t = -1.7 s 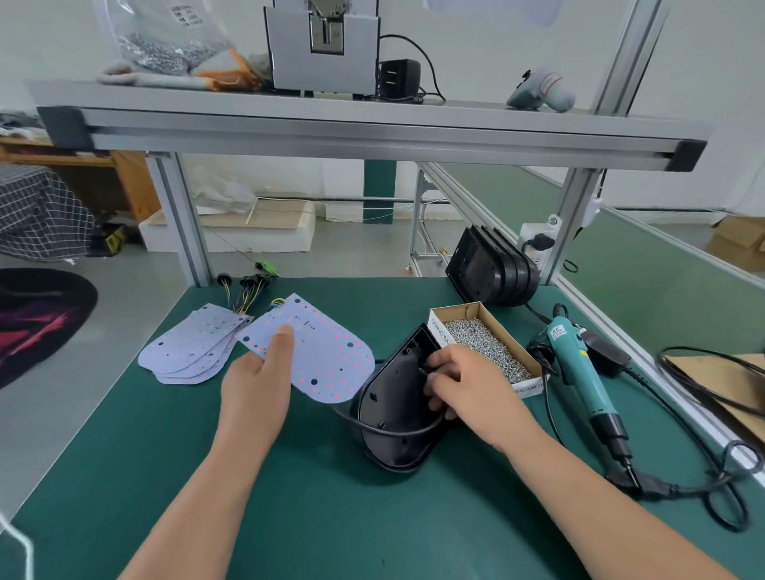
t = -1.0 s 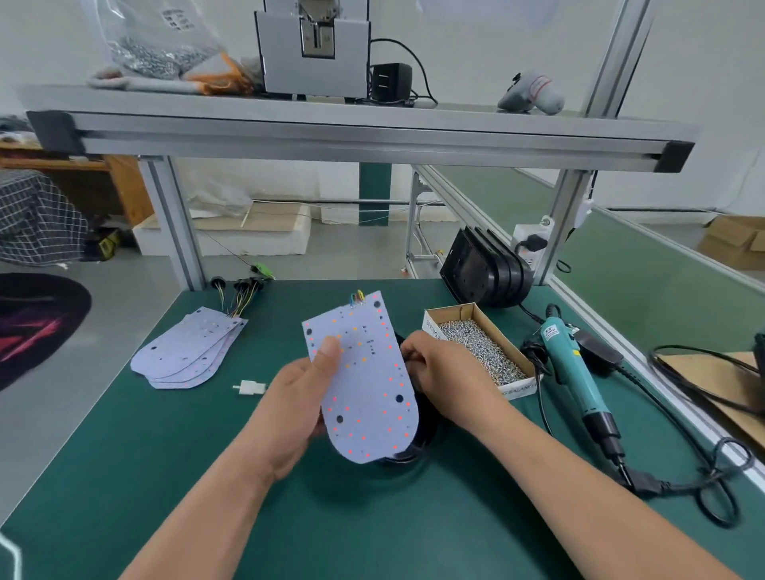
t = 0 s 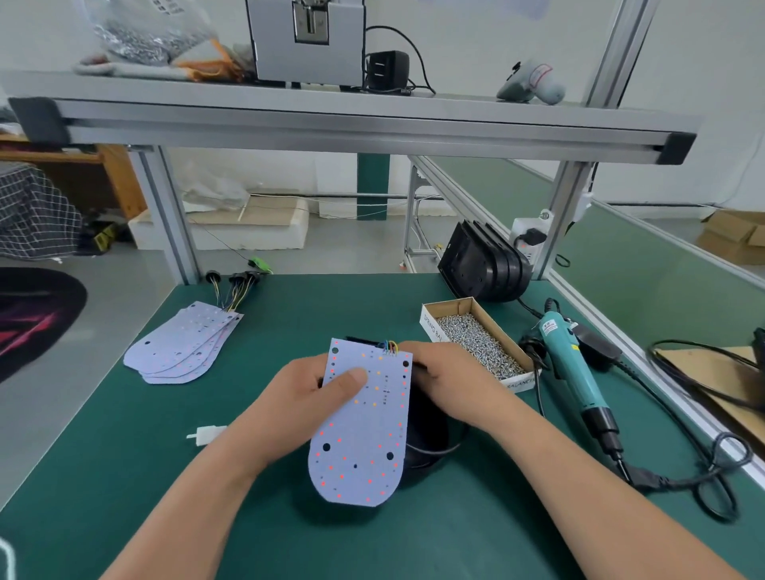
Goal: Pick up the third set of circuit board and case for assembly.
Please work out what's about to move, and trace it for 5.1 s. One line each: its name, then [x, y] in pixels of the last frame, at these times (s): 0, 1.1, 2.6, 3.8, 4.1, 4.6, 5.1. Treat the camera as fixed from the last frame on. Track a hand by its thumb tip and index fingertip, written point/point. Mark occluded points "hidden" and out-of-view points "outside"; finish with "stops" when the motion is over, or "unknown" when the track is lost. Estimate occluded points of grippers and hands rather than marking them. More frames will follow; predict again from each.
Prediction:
white LED circuit board with cable: [362, 421] [374, 390] [409, 418] [388, 429] [379, 434] [429, 443] [431, 536]
black plastic case: [424, 425] [419, 393] [363, 388] [372, 355] [345, 371] [326, 407] [309, 397]
left hand: [359, 369]/[374, 377] [325, 383]/[301, 390] [255, 368]/[275, 341] [338, 343]/[363, 345] [325, 353]/[339, 364] [281, 362]/[272, 359] [268, 357]/[266, 352]
right hand: [412, 368]/[389, 367] [398, 382]/[412, 387] [420, 378]/[421, 373] [389, 389]/[397, 390] [389, 391]/[393, 389] [426, 338]/[430, 341] [370, 537]/[361, 472]

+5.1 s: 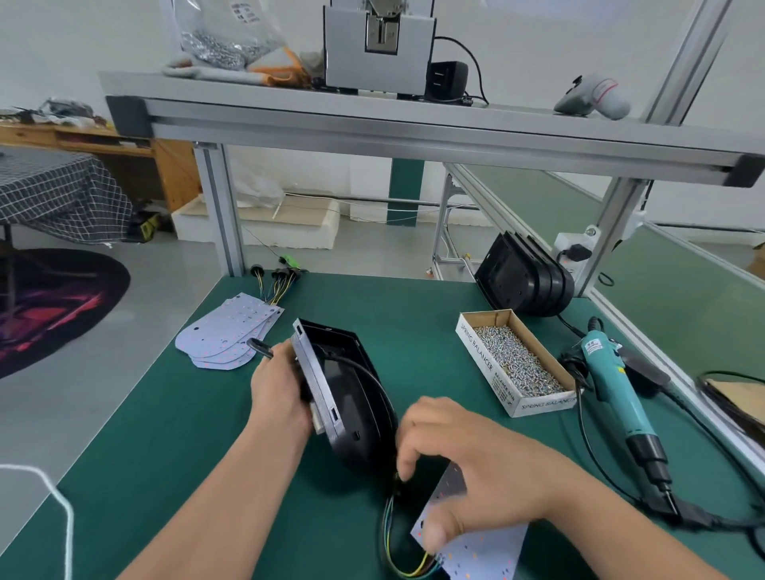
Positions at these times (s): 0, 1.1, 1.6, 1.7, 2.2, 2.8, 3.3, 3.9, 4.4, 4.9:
white LED circuit board with cable: [476, 544] [451, 436] [466, 465] stops
black plastic case: [347, 395] [349, 393] [372, 404] [365, 403] [383, 415] [366, 413] [372, 406] [389, 401] stops
left hand: [310, 352]/[308, 346] [318, 334]/[339, 342] [342, 334]/[367, 350] [320, 324]/[362, 342] [365, 331]/[363, 345] [324, 331]/[351, 361] [329, 318]/[364, 341] [356, 327]/[385, 348] [354, 334]/[381, 350] [357, 334]/[361, 346]
right hand: [413, 538]/[402, 473] [434, 376]/[430, 369] [417, 352]/[405, 333] [405, 365]/[394, 338] [381, 366]/[405, 369] [389, 359]/[390, 335] [392, 356]/[386, 344] [379, 362]/[371, 347] [375, 364]/[373, 339] [372, 360]/[374, 354]

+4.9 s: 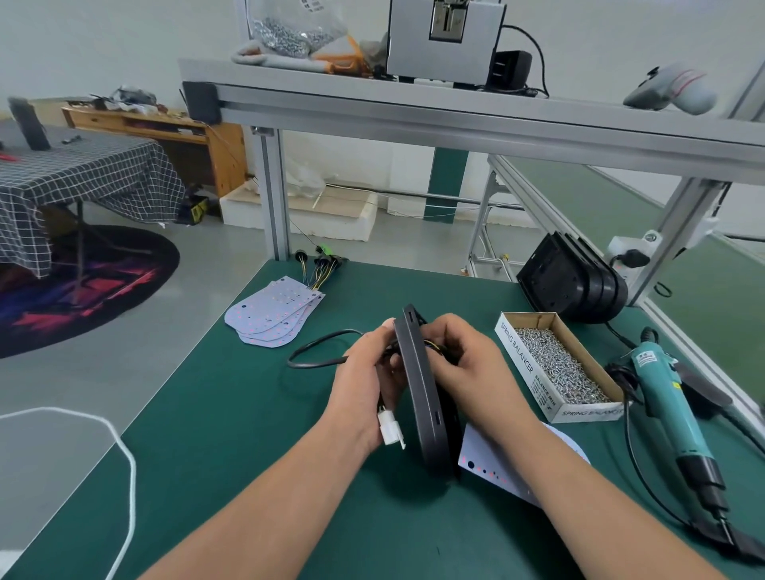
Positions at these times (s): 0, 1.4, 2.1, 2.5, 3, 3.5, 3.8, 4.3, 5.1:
white LED circuit board with cable: [500, 464] [500, 464] [500, 464] [500, 464] [525, 449] [480, 413] [463, 402] [487, 410] [499, 373]
black plastic case: [427, 392] [430, 396] [439, 392] [420, 399] [430, 390] [422, 394] [411, 388] [426, 392] [452, 361]
left hand: [399, 323]/[401, 336] [402, 329]/[406, 347] [411, 331]/[415, 338] [405, 338]/[410, 339] [403, 321]/[396, 348] [409, 321]/[418, 351] [413, 337]/[420, 349] [404, 341]/[401, 361] [420, 388]/[419, 395]
right hand: [412, 350]/[415, 344] [422, 350]/[410, 348] [426, 343]/[426, 337] [419, 354]/[403, 333] [461, 408]/[474, 389] [472, 350]/[458, 357] [471, 334]/[448, 341] [476, 343]/[480, 350] [499, 327]/[490, 331]

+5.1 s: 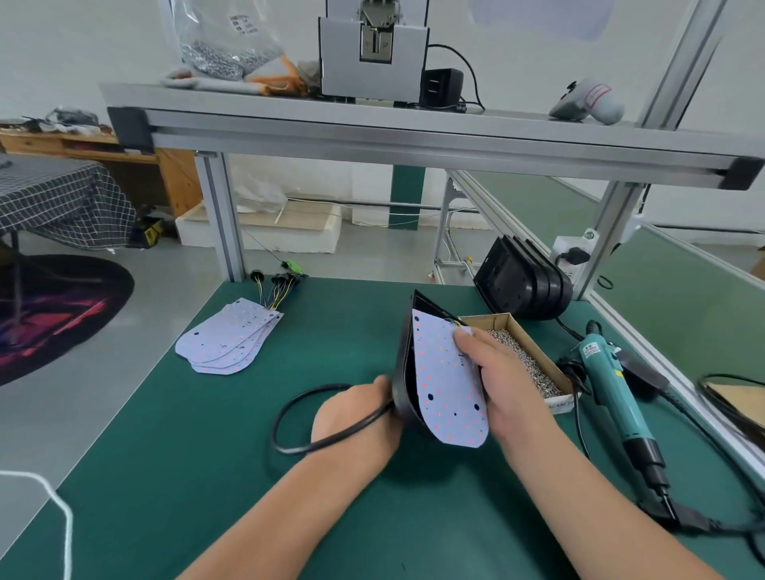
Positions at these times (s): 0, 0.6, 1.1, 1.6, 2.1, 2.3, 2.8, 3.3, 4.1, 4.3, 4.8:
white LED circuit board with cable: [449, 380] [440, 386] [435, 402] [429, 404] [420, 408] [423, 407] [407, 386] [406, 378] [407, 403] [407, 405] [420, 416]
black plastic case: [410, 371] [407, 372] [415, 396] [424, 400] [420, 405] [422, 405] [405, 382] [405, 377] [408, 401] [407, 404] [418, 413]
left hand: [381, 401]/[380, 409] [437, 483]/[447, 501] [401, 360]/[378, 398] [391, 384]/[389, 398] [408, 376]/[414, 373] [409, 372]/[415, 374] [389, 356]/[401, 368] [405, 385]/[410, 378] [386, 365]/[400, 369] [388, 363]/[400, 370] [401, 365]/[419, 374]
right hand: [453, 333]/[444, 338] [445, 342]/[444, 350] [436, 348]/[443, 365] [429, 348]/[435, 340] [426, 351]/[434, 342] [431, 345]/[439, 340] [413, 403]/[406, 355] [416, 399]/[417, 350] [411, 374]/[417, 357] [445, 325]/[423, 356] [419, 379]/[400, 359]

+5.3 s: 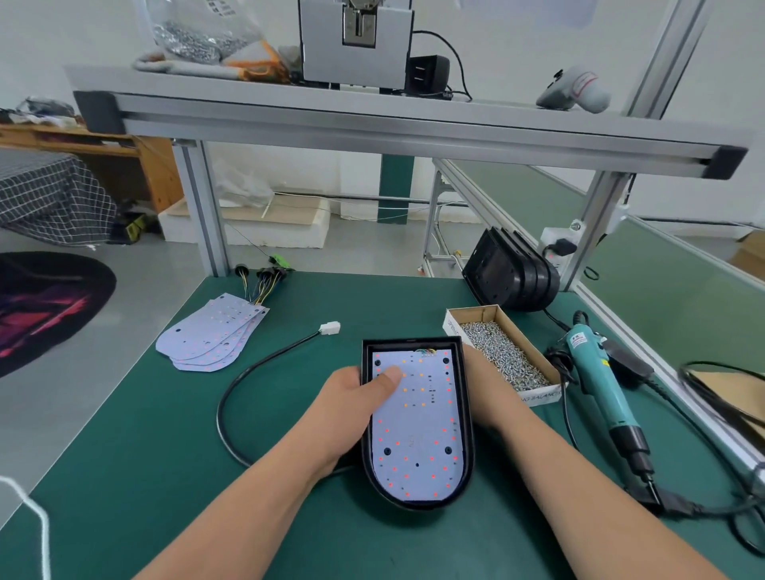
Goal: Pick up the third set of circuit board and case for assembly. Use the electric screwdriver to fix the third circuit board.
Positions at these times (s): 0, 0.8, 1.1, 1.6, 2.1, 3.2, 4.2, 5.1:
white LED circuit board with cable: [416, 423] [401, 443] [387, 442] [389, 430] stops
black plastic case: [417, 421] [404, 440] [390, 438] [390, 427] stops
teal electric screwdriver: [602, 385] [602, 385] [602, 385] [602, 385] hidden [538, 355] [524, 332] [525, 330]
left hand: [399, 369]/[409, 389] [314, 373]/[332, 357] [312, 351]/[323, 336] [334, 345]/[350, 326] [337, 321]/[349, 339] [390, 383]/[392, 377] [397, 398]/[404, 392] [404, 395]/[404, 389]
right hand: [436, 375]/[431, 383] [409, 385]/[409, 373] [391, 384]/[387, 369] [392, 358]/[392, 331] [522, 319]/[520, 316] [514, 321]/[518, 331] [522, 291]/[514, 303] [517, 289]/[513, 303]

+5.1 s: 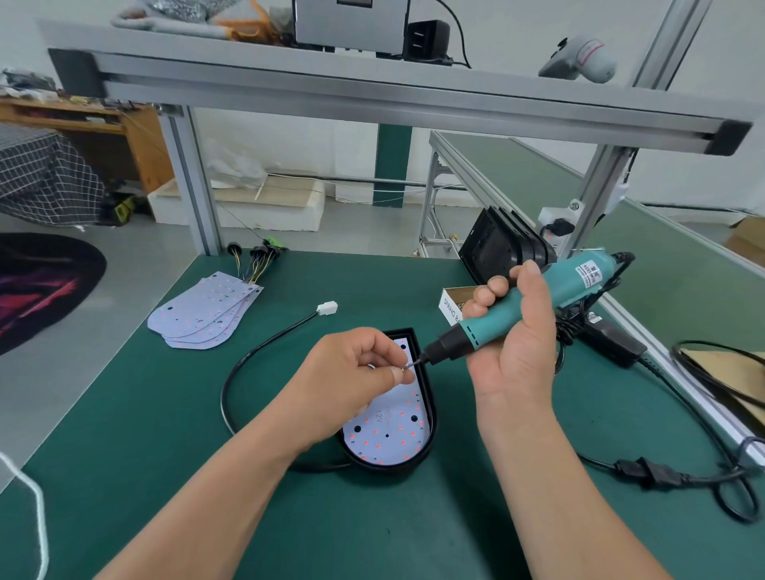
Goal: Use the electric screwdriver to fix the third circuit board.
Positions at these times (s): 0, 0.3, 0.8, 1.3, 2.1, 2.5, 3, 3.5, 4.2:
teal electric screwdriver: [524, 304] [509, 304] [519, 296] [508, 311] [488, 319] [476, 318] [472, 316] [458, 316] [477, 321]
small silver screw: [404, 368] [399, 365] [402, 365] [400, 364] [402, 407] [398, 425] [399, 436] [396, 440] hidden
left hand: [401, 371]/[401, 364] [395, 369]/[398, 367] [389, 370]/[395, 362] [390, 366]/[397, 355] [370, 365]/[336, 366] [371, 376]/[367, 370] [371, 377]/[365, 370] [370, 374]/[359, 370] [374, 377]/[372, 367]
right hand: [515, 264]/[512, 279] [502, 275]/[502, 283] [500, 278]/[500, 268] [496, 282]/[495, 287] [464, 296]/[469, 295] [444, 308]/[449, 296] [433, 317]/[436, 301] [412, 332]/[414, 314] [432, 344]/[425, 317]

